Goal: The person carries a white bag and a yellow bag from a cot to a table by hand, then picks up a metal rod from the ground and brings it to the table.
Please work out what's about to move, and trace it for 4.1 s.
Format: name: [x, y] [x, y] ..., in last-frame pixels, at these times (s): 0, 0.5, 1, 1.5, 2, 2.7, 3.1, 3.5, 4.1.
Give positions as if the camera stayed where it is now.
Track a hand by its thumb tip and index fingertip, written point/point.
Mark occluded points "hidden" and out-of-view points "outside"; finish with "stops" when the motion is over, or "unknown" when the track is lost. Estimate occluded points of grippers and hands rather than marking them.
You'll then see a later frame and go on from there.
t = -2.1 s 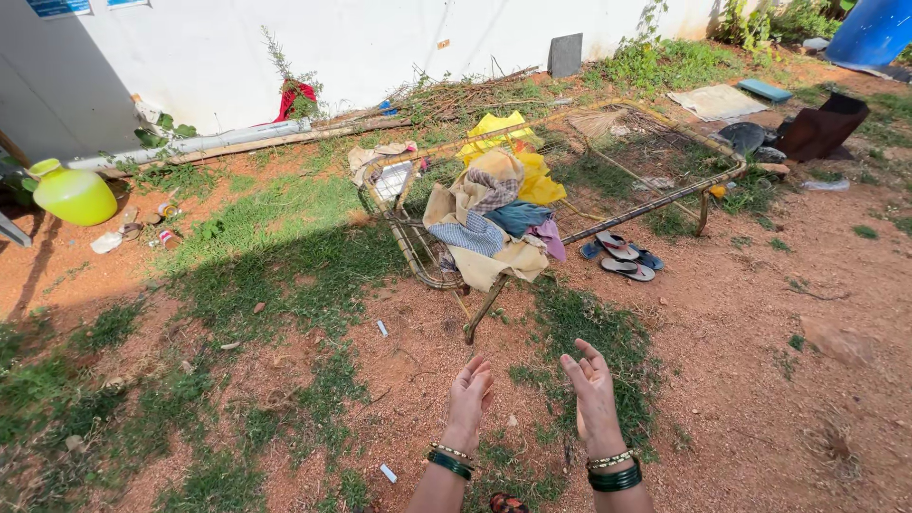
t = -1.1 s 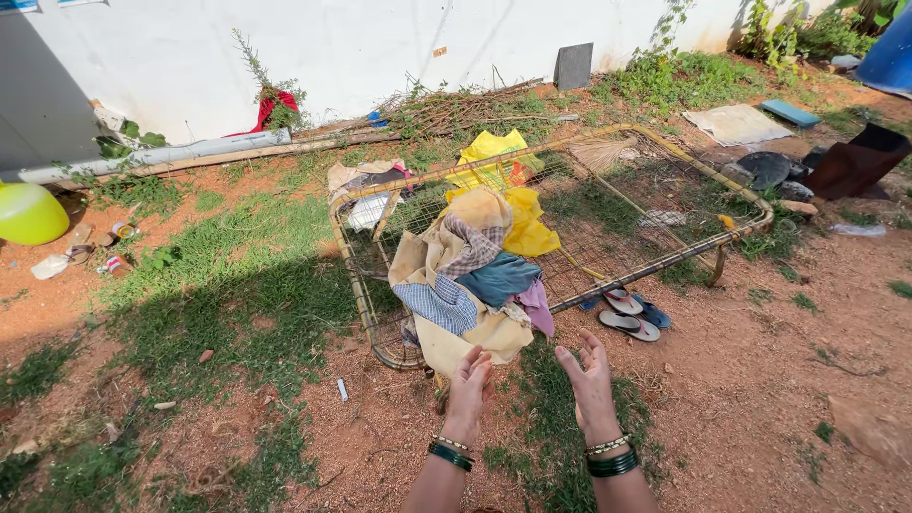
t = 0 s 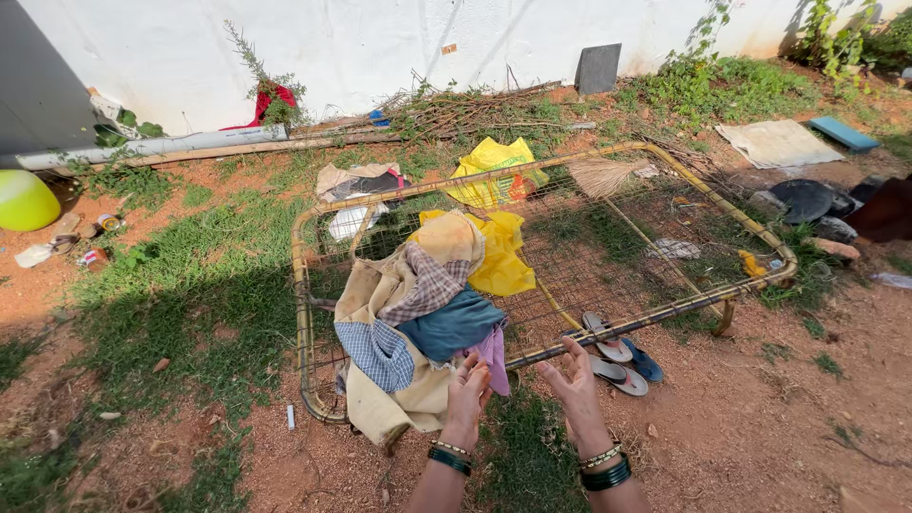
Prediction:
left hand: [482, 367]/[477, 355] [514, 352]/[507, 339] [513, 306]/[503, 298] [503, 280]/[492, 275] [516, 282]/[501, 280] [525, 281]/[506, 281] [520, 282]/[500, 284] [515, 286]/[494, 293] [497, 289]/[468, 296]
right hand: [543, 365]/[566, 338] [566, 345]/[581, 318] [558, 288]/[565, 267] [553, 252]/[552, 235] [562, 245]/[560, 227] [573, 230]/[563, 214] [553, 241]/[545, 221] [534, 258]/[525, 235] [501, 289]/[494, 252]

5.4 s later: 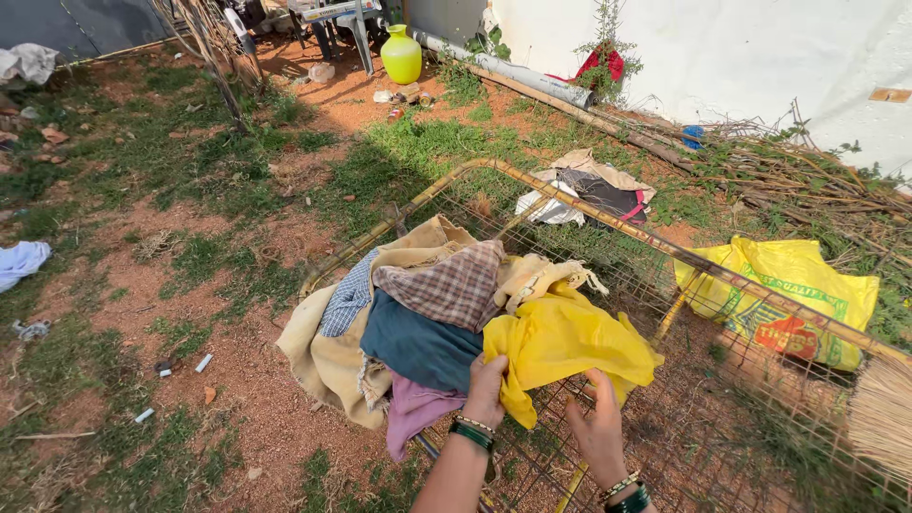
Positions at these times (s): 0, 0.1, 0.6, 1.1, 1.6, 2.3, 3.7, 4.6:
plain yellow plastic bag: [567, 343] [566, 344] [558, 379] [585, 395] [598, 405] [510, 329] [451, 356] [489, 389]
left hand: [508, 359]/[513, 344] [503, 357]/[512, 343] [471, 360]/[491, 342] [452, 389]/[428, 305] [518, 362]/[512, 297] [478, 323]/[474, 307] [407, 351]/[405, 319] [406, 384]/[357, 347]
right hand: [568, 403]/[587, 372] [560, 403]/[612, 359] [510, 367]/[563, 315] [549, 352]/[583, 321] [599, 360]/[604, 333] [450, 399]/[526, 294] [441, 431]/[516, 328] [532, 389]/[554, 368]

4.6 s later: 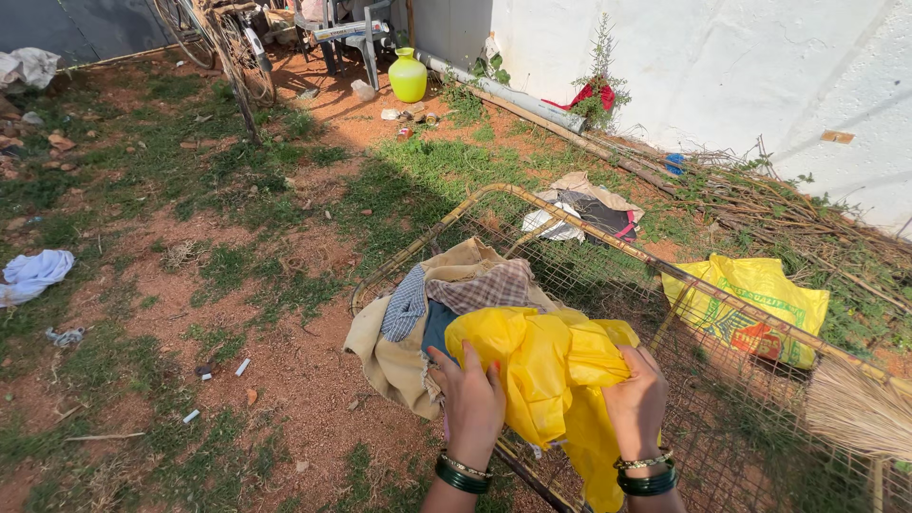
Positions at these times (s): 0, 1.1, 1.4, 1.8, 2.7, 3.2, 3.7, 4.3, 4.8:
plain yellow plastic bag: [549, 368] [557, 358] [539, 369] [655, 355] [528, 333] [587, 333] [633, 290] [584, 377] [581, 392]
left hand: [493, 363]/[455, 335] [484, 358]/[479, 330] [496, 360]/[490, 328] [591, 464]/[542, 362] [517, 341]/[482, 332] [552, 381]/[560, 369] [626, 430]/[543, 337] [562, 409]/[528, 335] [552, 381]/[535, 341]
right hand: [596, 361]/[610, 346] [507, 401]/[568, 322] [523, 384]/[549, 338] [665, 358]/[701, 346] [647, 417]/[654, 405] [594, 363]/[587, 345] [617, 362]/[638, 340] [602, 386]/[574, 369] [619, 371]/[590, 364]

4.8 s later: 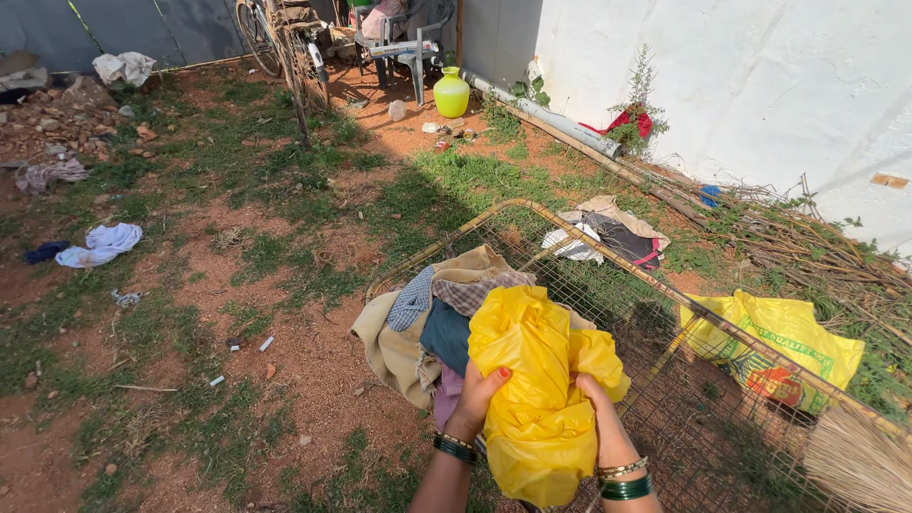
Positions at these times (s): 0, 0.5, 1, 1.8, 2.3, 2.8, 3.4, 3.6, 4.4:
plain yellow plastic bag: [539, 388] [533, 393] [529, 395] [524, 403] [462, 377] [391, 361] [305, 320] [270, 319] [213, 262]
left hand: [508, 371]/[503, 336] [484, 374]/[500, 362] [474, 362]/[496, 352] [491, 393]/[477, 348] [428, 374]/[425, 350] [344, 355]/[320, 331] [228, 372]/[244, 365] [192, 369]/[219, 362] [157, 296]/[154, 304]
right hand: [577, 372]/[555, 366] [579, 378]/[564, 365] [572, 382]/[553, 380] [567, 377]/[542, 358] [502, 358]/[494, 345] [431, 347]/[421, 337] [339, 318]/[338, 301] [301, 314]/[299, 299] [253, 243]/[244, 243]

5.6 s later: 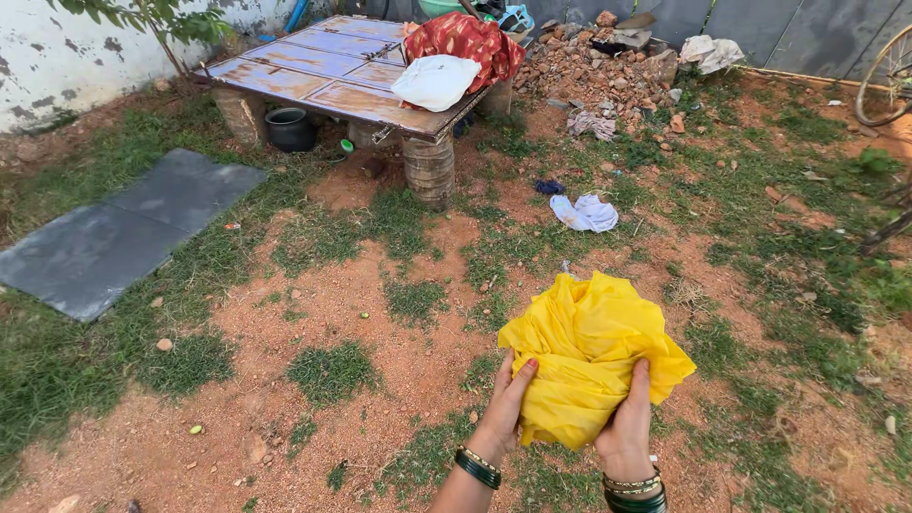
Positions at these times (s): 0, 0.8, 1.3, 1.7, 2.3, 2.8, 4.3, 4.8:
plain yellow plastic bag: [587, 358] [512, 217] [491, 174] [468, 139] [470, 107] [478, 82] [467, 49] [467, 43]
left hand: [532, 362]/[520, 346] [476, 235]/[470, 237] [461, 195]/[456, 198] [442, 158]/[438, 164] [447, 124]/[444, 133] [457, 97]/[453, 109] [451, 63]/[451, 70] [454, 54]/[453, 58]
right hand: [645, 359]/[617, 338] [551, 217]/[537, 214] [526, 173]/[511, 174] [501, 141]/[489, 143] [500, 110]/[492, 112] [504, 86]/[497, 90] [487, 55]/[482, 59] [485, 51]/[478, 56]

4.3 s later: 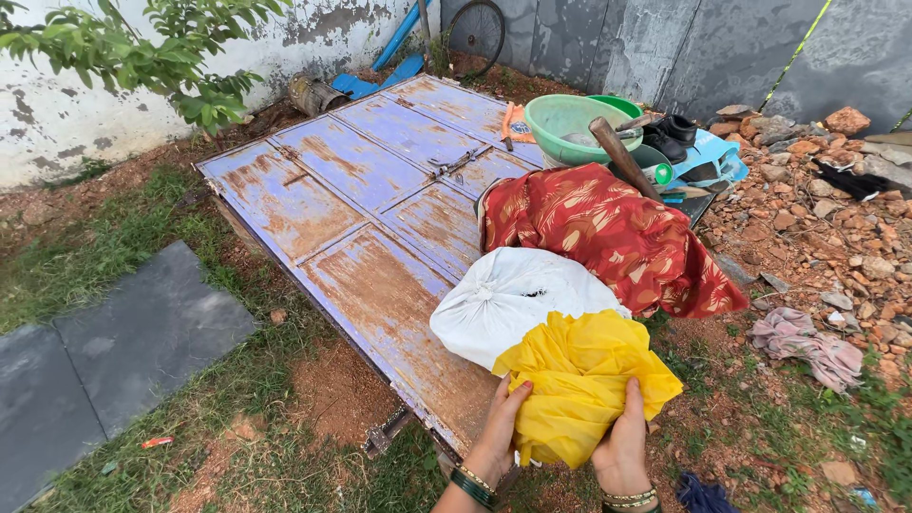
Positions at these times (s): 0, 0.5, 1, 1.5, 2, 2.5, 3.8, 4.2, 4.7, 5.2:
plain yellow plastic bag: [581, 382] [581, 282] [551, 256] [549, 250] [541, 278] [525, 276] [522, 253] [522, 253] [522, 253] hidden
left hand: [528, 382]/[525, 367] [544, 295]/[539, 288] [536, 286]/[515, 277] [532, 288]/[513, 282] [530, 315]/[501, 302] [516, 309]/[489, 294] [480, 302]/[466, 299] [425, 324]/[406, 322] [330, 394]/[302, 403] outside
right hand: [634, 379]/[614, 360] [619, 289]/[597, 283] [590, 285]/[592, 293] [564, 283]/[598, 289] [555, 301]/[576, 300] [546, 291]/[546, 293] [509, 281]/[538, 266] [465, 285]/[479, 276] [395, 308]/[390, 302] [251, 466]/[251, 429]

